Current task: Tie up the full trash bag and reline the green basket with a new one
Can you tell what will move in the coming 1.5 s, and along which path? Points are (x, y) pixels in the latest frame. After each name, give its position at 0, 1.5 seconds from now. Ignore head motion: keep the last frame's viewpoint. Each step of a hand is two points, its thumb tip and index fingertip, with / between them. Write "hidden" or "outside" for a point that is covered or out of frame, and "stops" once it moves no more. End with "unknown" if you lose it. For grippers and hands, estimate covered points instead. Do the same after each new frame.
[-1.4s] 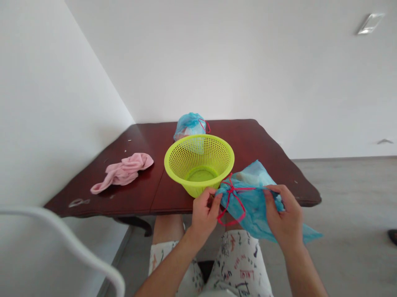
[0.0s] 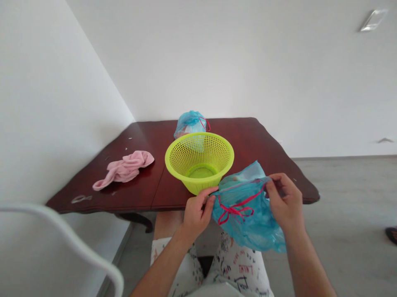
blue drawstring trash bag: (249, 210) (251, 226)
left hand: (214, 198)/(218, 190) (239, 192)/(237, 198)
right hand: (266, 179)/(266, 183) (283, 150)/(288, 152)

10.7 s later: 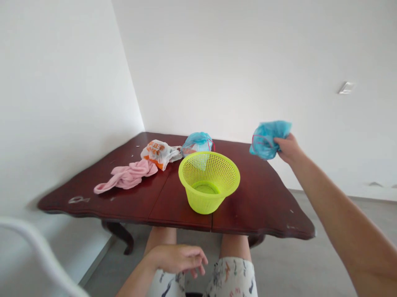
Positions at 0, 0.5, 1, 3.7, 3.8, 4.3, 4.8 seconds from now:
blue drawstring trash bag: (269, 139) (251, 168) (252, 180) stops
blue drawstring trash bag: (198, 144) (198, 144) (198, 144) (132, 287) outside outside outside
left hand: (204, 260)/(206, 269) (195, 261)/(200, 279) (196, 263)/(201, 278) (125, 231)/(130, 243) (142, 236)/(153, 245) (154, 258)/(166, 240) (175, 234)/(176, 246)
right hand: (266, 140)/(269, 136) (249, 177)/(250, 174) (252, 166)/(259, 160) outside/(157, 271) (157, 288)/(153, 265) (184, 252)/(188, 258) (212, 237)/(193, 258)

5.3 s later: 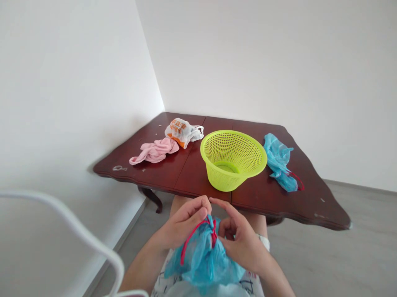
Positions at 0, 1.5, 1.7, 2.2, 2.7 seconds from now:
blue drawstring trash bag: (205, 256) (243, 240) (243, 247) (253, 247) (233, 237)
left hand: (207, 207)/(204, 219) (188, 173)/(183, 182) (197, 183)/(178, 183) (206, 170)/(204, 159) (187, 161)/(185, 163)
right hand: (209, 237)/(207, 210) (308, 208)/(293, 216) (321, 229)/(302, 232) (359, 290)/(337, 284) (283, 224)/(282, 241)

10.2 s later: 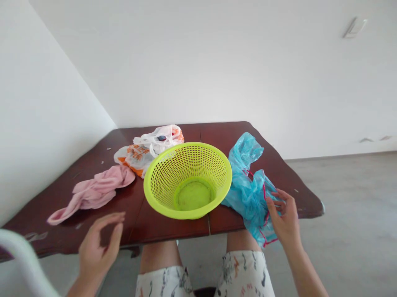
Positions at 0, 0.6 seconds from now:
blue drawstring trash bag: (253, 200) (262, 209)
left hand: (124, 222)/(122, 214) (200, 255)/(206, 253)
right hand: (265, 198)/(275, 188) (286, 229)/(299, 242)

